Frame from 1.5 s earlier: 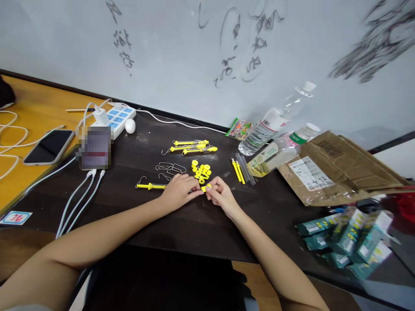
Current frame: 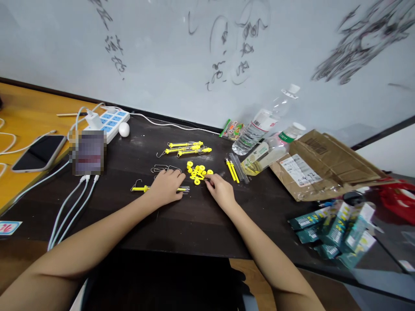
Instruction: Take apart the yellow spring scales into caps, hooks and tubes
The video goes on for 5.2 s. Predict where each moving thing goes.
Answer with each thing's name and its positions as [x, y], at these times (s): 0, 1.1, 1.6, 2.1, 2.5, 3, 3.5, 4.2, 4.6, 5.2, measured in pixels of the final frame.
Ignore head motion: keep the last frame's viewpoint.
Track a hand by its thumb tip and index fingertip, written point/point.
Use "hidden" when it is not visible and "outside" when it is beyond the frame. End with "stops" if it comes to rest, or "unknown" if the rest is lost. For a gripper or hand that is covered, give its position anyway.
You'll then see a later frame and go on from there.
yellow spring scale with inner rod: [158, 189] [194, 189] [189, 191] [192, 193] [185, 198] [184, 195] [184, 195] [182, 197] [184, 186] [183, 187]
yellow plastic cap: [145, 188] [187, 196] [186, 197] [186, 198] hidden hidden hidden [175, 203] hidden hidden
clear plastic tube: [182, 189] [218, 176] [220, 175] [237, 168] [232, 167] stops
yellow threaded spring holder: hidden [210, 178] [209, 180] [212, 178] [201, 182] [197, 181] [197, 180] [202, 184] stops
left hand: [181, 191]/[181, 183] [200, 187]/[200, 193] [200, 186]/[202, 190] [200, 190]/[201, 193] [201, 188]/[201, 188] [199, 186]/[200, 185] [198, 184]/[201, 183] [196, 189]/[198, 188] [195, 186]/[198, 183] [194, 186]/[196, 185]
right hand: [208, 181]/[205, 178] [219, 173]/[213, 172] [221, 173]/[215, 173] [230, 169]/[222, 168] [228, 173]/[232, 164] [225, 178]/[225, 174] [229, 173]/[225, 169] [202, 188]/[198, 184] [204, 188]/[201, 186] [203, 189]/[198, 186]

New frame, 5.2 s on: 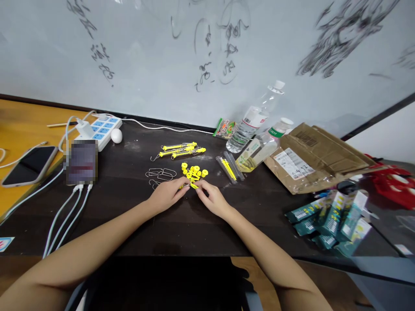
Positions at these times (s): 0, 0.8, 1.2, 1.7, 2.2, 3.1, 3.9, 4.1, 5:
yellow spring scale with inner rod: [178, 189] [173, 193] [173, 193] [173, 193] [178, 192] [187, 189] [201, 185] [197, 182] [198, 181]
left hand: [188, 188]/[191, 186] [189, 193]/[191, 193] [189, 193]/[188, 194] [189, 193]/[189, 194] [189, 190]/[190, 187] [188, 192]/[195, 176] [192, 190]/[192, 186] [180, 174]/[188, 179] [188, 181]/[193, 181]
right hand: [197, 190]/[193, 187] [194, 193]/[198, 197] [193, 193]/[194, 200] [195, 188]/[195, 203] [200, 182]/[197, 188] [194, 193]/[188, 186] [211, 176]/[213, 183] [209, 178]/[213, 186] [203, 187]/[205, 175]

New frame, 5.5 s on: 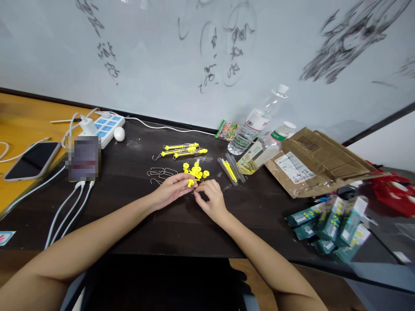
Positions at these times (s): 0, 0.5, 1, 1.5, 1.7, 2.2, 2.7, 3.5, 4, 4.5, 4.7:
yellow spring scale with inner rod: [194, 181] [193, 192] [193, 200] [190, 198] [188, 191] [189, 194] [187, 193] [190, 190] [188, 191] hidden hidden
yellow plastic cap: [191, 183] [193, 195] [195, 202] [189, 198] [186, 191] [184, 194] hidden hidden hidden hidden hidden
left hand: [190, 181]/[193, 178] [194, 200]/[195, 195] [197, 207]/[195, 200] [193, 203]/[191, 196] [191, 197]/[191, 188] [192, 199]/[194, 186] [191, 194]/[193, 184] [192, 192]/[190, 197] [190, 190]/[187, 197] stops
right hand: [196, 192]/[195, 193] [200, 186]/[200, 192] [200, 188]/[200, 201] [194, 192]/[197, 201] [193, 195]/[196, 198] [193, 195]/[196, 205] [192, 196]/[196, 203] stops

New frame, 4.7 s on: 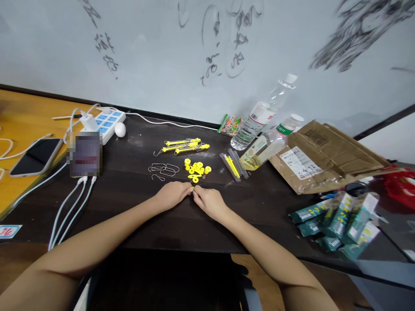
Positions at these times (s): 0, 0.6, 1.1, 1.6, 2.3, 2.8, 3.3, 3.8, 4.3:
yellow spring scale with inner rod: hidden hidden hidden hidden [192, 192] [198, 186] [199, 188] [196, 179] [189, 180]
yellow plastic cap: hidden hidden hidden hidden hidden [186, 188] [194, 187] [198, 181] [207, 178]
metal hook: hidden hidden hidden hidden hidden hidden [182, 184] [183, 169] [179, 165]
small metal spring: [193, 189] [194, 188] [195, 189] [201, 180] [176, 170] hidden hidden hidden hidden
left hand: [192, 189]/[188, 194] [191, 189]/[187, 192] [192, 189]/[189, 194] [193, 189]/[188, 191] [191, 199]/[192, 194] [185, 192]/[194, 183] [191, 186]/[191, 179] [187, 172]/[186, 170] [183, 166]/[185, 160]
right hand: [195, 193]/[195, 197] [195, 192]/[197, 199] [196, 192]/[198, 199] [201, 180]/[204, 187] [178, 168]/[179, 171] [199, 183]/[198, 180] [193, 192]/[192, 184] [197, 185]/[198, 180] [206, 181]/[205, 177]

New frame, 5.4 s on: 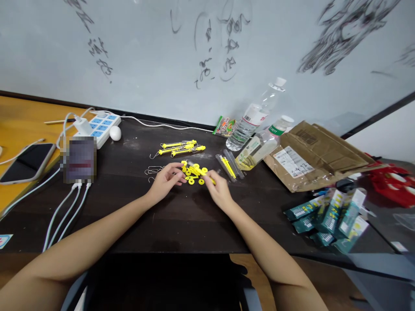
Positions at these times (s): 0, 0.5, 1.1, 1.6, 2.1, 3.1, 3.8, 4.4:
yellow spring scale with inner rod: [212, 181] [224, 166] [218, 170] [218, 164] [217, 164] [223, 169] stops
yellow spring scale: [188, 150] [188, 150] [188, 150] [188, 150] [189, 149] [176, 190] [169, 193] [171, 192]
left hand: [183, 174]/[185, 169] [197, 234]/[208, 203] [232, 276]/[227, 279] [196, 151]/[194, 147] [197, 151]/[195, 146] [196, 192]/[196, 185] [190, 194]/[187, 191] [189, 194]/[187, 195]
right hand: [207, 176]/[205, 179] [231, 171]/[233, 168] [219, 173]/[225, 169] [222, 170]/[219, 169] [218, 168]/[217, 167] [199, 180]/[197, 189] [194, 187]/[196, 193] [194, 194]/[196, 195]

